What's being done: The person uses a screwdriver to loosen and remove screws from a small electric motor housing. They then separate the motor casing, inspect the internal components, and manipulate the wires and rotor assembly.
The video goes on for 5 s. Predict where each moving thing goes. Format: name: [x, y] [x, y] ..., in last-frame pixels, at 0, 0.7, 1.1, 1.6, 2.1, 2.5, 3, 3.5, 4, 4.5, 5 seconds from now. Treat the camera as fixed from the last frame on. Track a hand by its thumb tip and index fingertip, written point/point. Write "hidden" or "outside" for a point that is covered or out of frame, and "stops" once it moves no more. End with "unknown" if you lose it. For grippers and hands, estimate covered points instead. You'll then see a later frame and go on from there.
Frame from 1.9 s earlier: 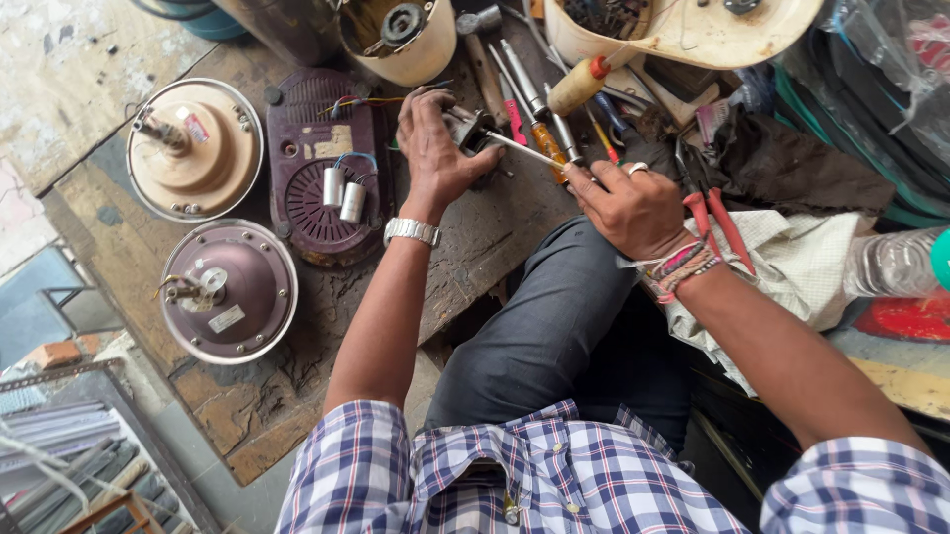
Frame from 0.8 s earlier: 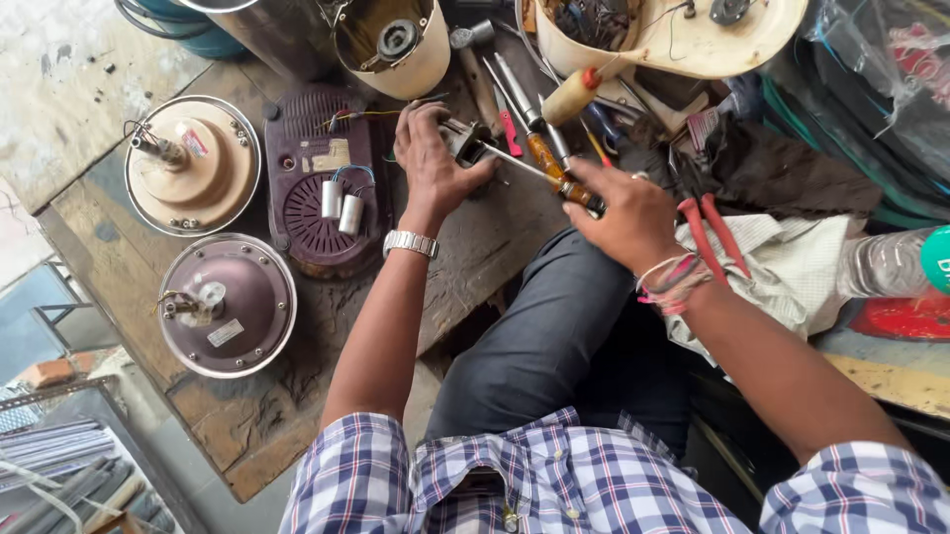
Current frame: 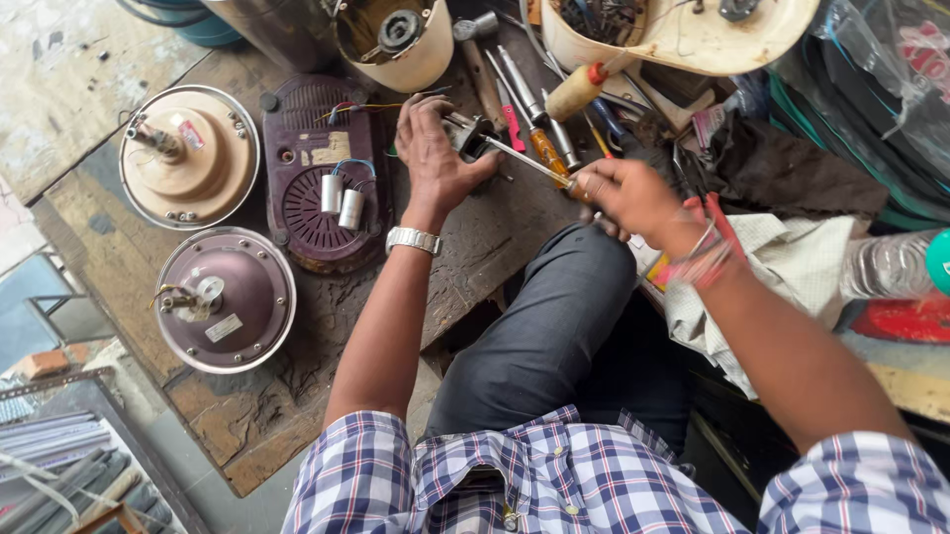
long screwdriver with brown and black handle: [564, 179] [574, 170] [577, 163] [577, 167] [573, 171] [577, 167] [573, 164] [573, 174] [615, 173] [715, 177] [709, 165]
right hand: [580, 182]/[580, 167] [619, 168]/[650, 149] [618, 177]/[649, 140] [637, 183]/[644, 160] [638, 165]/[626, 167] [640, 169]/[632, 167] [640, 173]/[644, 155] [642, 168]/[626, 158] [634, 207]/[636, 186] [728, 199]/[732, 183] [480, 124]/[491, 128]

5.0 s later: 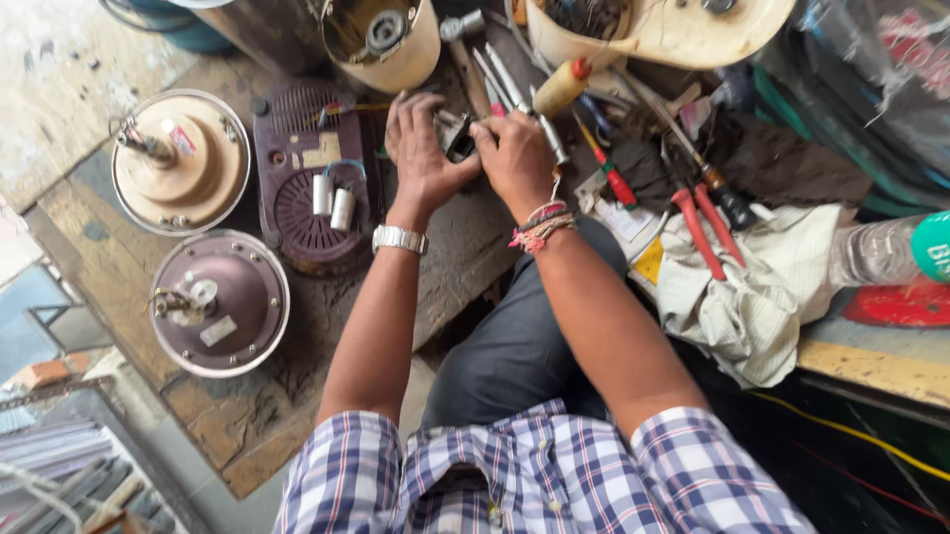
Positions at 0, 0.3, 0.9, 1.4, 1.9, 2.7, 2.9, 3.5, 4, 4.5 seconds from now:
small electric motor with wires: [451, 135] [452, 133] [452, 133] [452, 136] [458, 137] [467, 130] [467, 131] [465, 128] [467, 127] [475, 125]
long thin motor screw: hidden hidden hidden [497, 144] [564, 123] [584, 155] stops
left hand: [479, 146]/[440, 100] [476, 154]/[441, 96] [478, 157]/[435, 93] [480, 159]/[432, 92] [483, 160]/[437, 92] [489, 126]/[448, 69] [492, 124]/[450, 74] [493, 110]/[451, 65] stops
right hand: [472, 126]/[483, 130] [472, 131]/[481, 130] [480, 123]/[496, 131] [512, 151]/[520, 147] [582, 127]/[590, 128] [508, 189]/[522, 185] [473, 186]/[497, 193] [471, 174]/[495, 176] [458, 168]/[460, 179] [460, 153]/[459, 168]

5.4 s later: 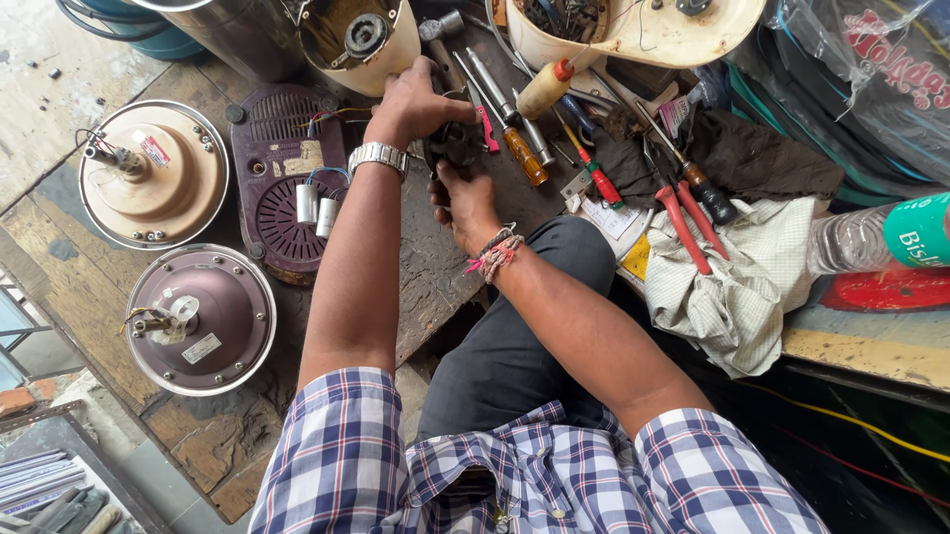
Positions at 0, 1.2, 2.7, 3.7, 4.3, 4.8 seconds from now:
small electric motor with wires: [450, 132] [446, 134] [420, 145] [408, 150] [391, 166] [398, 162]
round metal motor end cover: hidden hidden [457, 166] [431, 171] [414, 185] [421, 182]
long thin motor screw: hidden [467, 176] [547, 153] stops
left hand: [473, 119]/[430, 68] [472, 119]/[428, 72] [429, 177]/[397, 96] [378, 155]/[368, 162] [373, 141]/[392, 147] [388, 141]/[386, 138]
right hand: [438, 166]/[441, 176] [480, 180]/[491, 184] [438, 182]/[472, 141] [417, 202]/[444, 125] [413, 225]/[412, 150] [417, 220]/[435, 138]

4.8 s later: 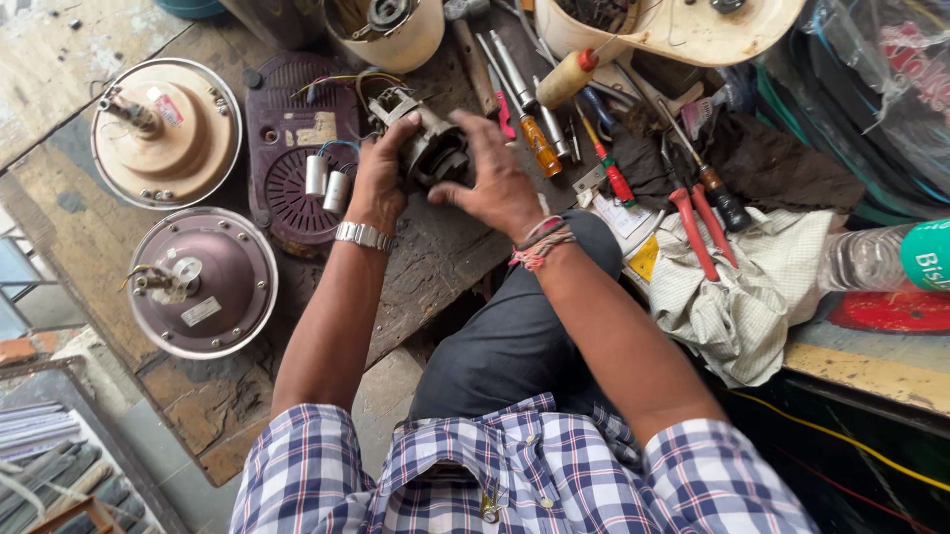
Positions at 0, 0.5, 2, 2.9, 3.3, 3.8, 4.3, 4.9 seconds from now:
small electric motor with wires: [420, 136] [410, 114] [413, 116] [416, 111] [413, 111] [416, 108] stops
ball-peen hammer with wooden handle: [471, 53] [464, 53] [520, 135] [496, 157] [470, 70] [459, 59] stops
left hand: [412, 114]/[409, 112] [437, 132]/[385, 81] [439, 134]/[381, 84] [439, 131]/[387, 81] stops
right hand: [434, 198]/[460, 114] [471, 120]/[468, 101] [562, 182]/[555, 147] [534, 181]/[520, 156] [490, 90]/[492, 67] [448, 91]/[453, 77] [421, 100]/[420, 82] [417, 98]/[427, 80]

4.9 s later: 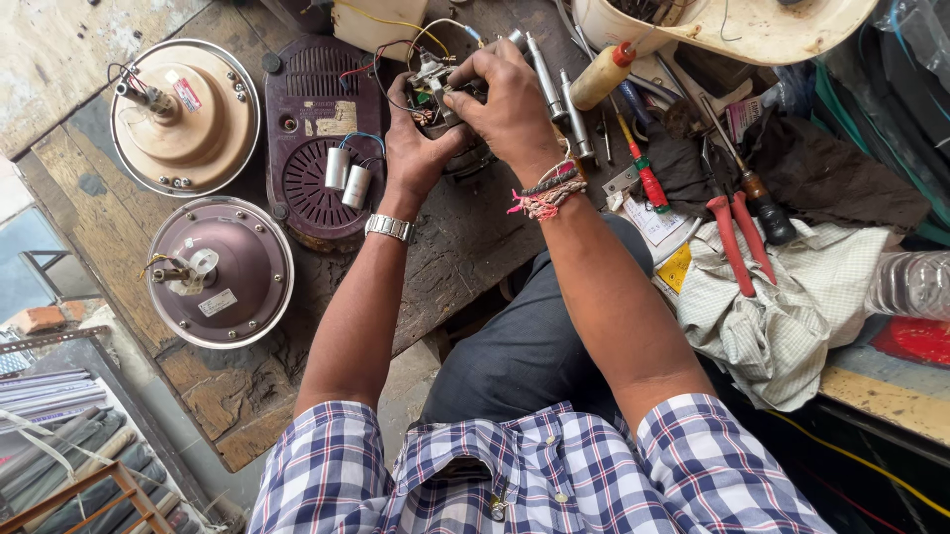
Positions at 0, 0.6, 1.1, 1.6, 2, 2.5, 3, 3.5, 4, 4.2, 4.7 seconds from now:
small electric motor with wires: [441, 101] [443, 102] [443, 102] [451, 118] [456, 122] [457, 125] [455, 122] [451, 120] stops
left hand: [468, 128]/[411, 73] [473, 127]/[413, 73] [473, 128]/[411, 71] [436, 104]/[410, 54] [450, 104]/[447, 70] [445, 102]/[444, 72] [450, 112]/[446, 73] [435, 98]/[439, 65] [428, 94]/[424, 63] [430, 92]/[418, 53] [432, 109]/[409, 58]
right hand: [445, 97]/[456, 79] [472, 86]/[480, 80] [470, 86]/[475, 83] [471, 89]/[474, 86] [468, 88]/[471, 90] [466, 89]/[471, 90] [463, 87]/[470, 88] [464, 87]/[473, 85] stops

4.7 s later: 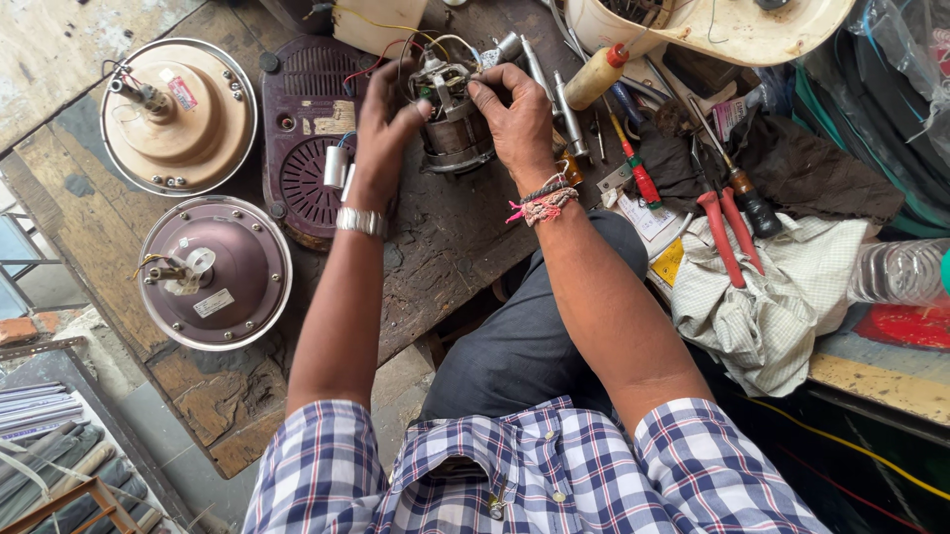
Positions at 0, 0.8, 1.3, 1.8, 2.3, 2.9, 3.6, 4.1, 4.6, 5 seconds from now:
small electric motor with wires: [450, 113] [439, 104] [439, 105] [440, 105] [424, 103] [435, 97] [439, 93] [431, 103] [426, 112] [426, 125]
round metal motor end cover: [457, 157] [460, 159] [462, 161] [463, 160] [453, 131] [461, 112] [480, 116] [499, 125] [533, 79] [524, 70]
left hand: [429, 108]/[406, 57] [473, 126]/[413, 67] [472, 129]/[414, 72] [472, 129]/[417, 72] [425, 96]/[386, 75] [425, 79]/[435, 80] [435, 74]/[447, 76] [413, 68]/[428, 75] [423, 86]/[415, 84] [435, 112]/[402, 103]
right hand: [469, 85]/[475, 82] [464, 86]/[469, 88] [465, 88]/[470, 91] [466, 88]/[472, 88] [471, 144]/[507, 97] [432, 155]/[482, 59] [442, 154]/[501, 68] [467, 162]/[527, 70] [509, 122]/[555, 27] [502, 105]/[523, 19]

